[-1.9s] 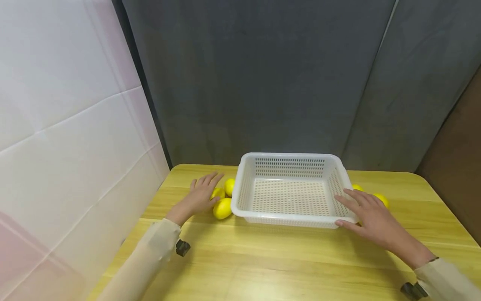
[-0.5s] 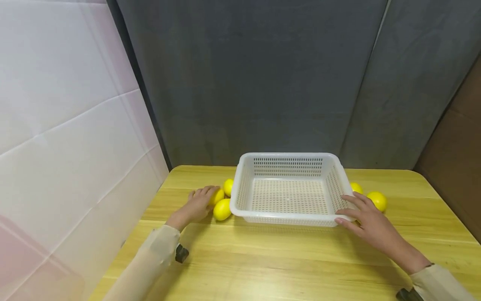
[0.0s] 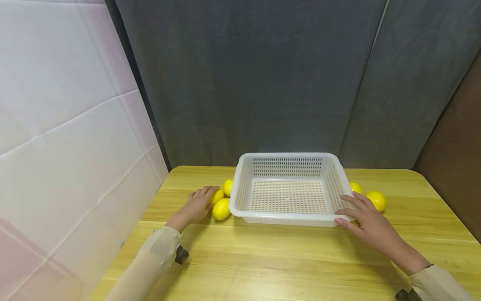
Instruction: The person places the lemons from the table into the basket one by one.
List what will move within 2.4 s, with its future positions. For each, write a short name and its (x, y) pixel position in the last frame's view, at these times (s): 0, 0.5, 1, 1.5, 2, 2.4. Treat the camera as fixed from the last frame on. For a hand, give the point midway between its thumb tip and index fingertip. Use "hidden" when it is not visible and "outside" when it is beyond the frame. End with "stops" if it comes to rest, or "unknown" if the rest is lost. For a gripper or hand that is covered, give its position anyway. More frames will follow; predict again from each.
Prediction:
yellow lemon: (216, 196) (216, 196) (214, 193) (217, 185) (223, 173) (231, 169)
left hand: (207, 195) (206, 195) (205, 190) (206, 182) (213, 171) (221, 167)

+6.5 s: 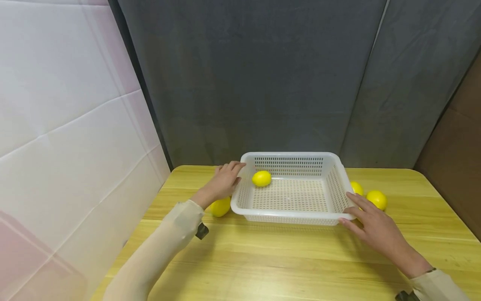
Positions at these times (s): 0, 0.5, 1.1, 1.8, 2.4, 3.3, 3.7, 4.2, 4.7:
yellow lemon: (220, 207) (220, 207) (220, 207) (221, 207) (221, 205) (218, 188) (219, 179) (220, 174) (231, 170)
left hand: (234, 172) (219, 174) (214, 187) (216, 198) (215, 203) (210, 189) (210, 178) (212, 175) (223, 170)

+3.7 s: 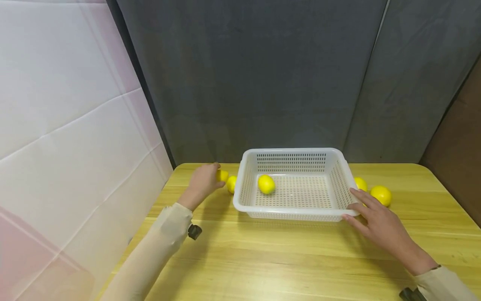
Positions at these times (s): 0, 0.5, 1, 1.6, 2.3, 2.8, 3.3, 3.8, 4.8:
yellow lemon: (221, 176) (223, 172) (233, 168) (250, 169) (261, 177) (263, 187) (263, 193) (266, 198) (273, 200)
left hand: (212, 176) (214, 172) (225, 168) (240, 170) (251, 179) (253, 187) (252, 195) (253, 191) (242, 168)

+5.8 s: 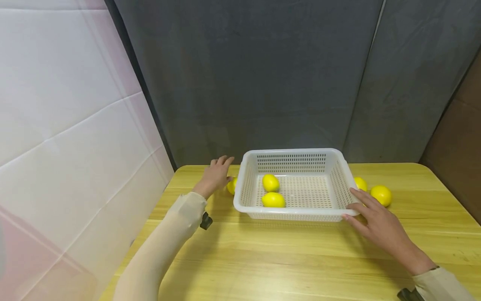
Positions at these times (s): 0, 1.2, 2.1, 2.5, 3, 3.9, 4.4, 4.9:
yellow lemon: (232, 186) (234, 184) hidden hidden hidden hidden (234, 177) (229, 169)
left hand: (224, 167) (229, 181) (232, 184) (232, 183) (232, 183) (229, 183) (227, 176) (222, 167)

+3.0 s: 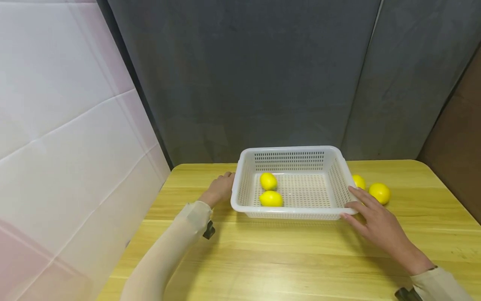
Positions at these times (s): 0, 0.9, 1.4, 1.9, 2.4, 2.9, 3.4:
yellow lemon: hidden hidden (231, 175) (225, 168) (225, 162) (228, 159) (233, 156)
left hand: (229, 182) (226, 181) (224, 174) (218, 166) (218, 160) (221, 156) (227, 153)

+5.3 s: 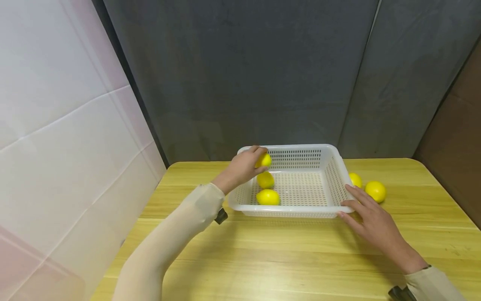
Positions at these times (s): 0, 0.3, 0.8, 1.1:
yellow lemon: (264, 161) (267, 163) (273, 166) (276, 167)
left hand: (257, 160) (260, 162) (267, 165) (269, 166)

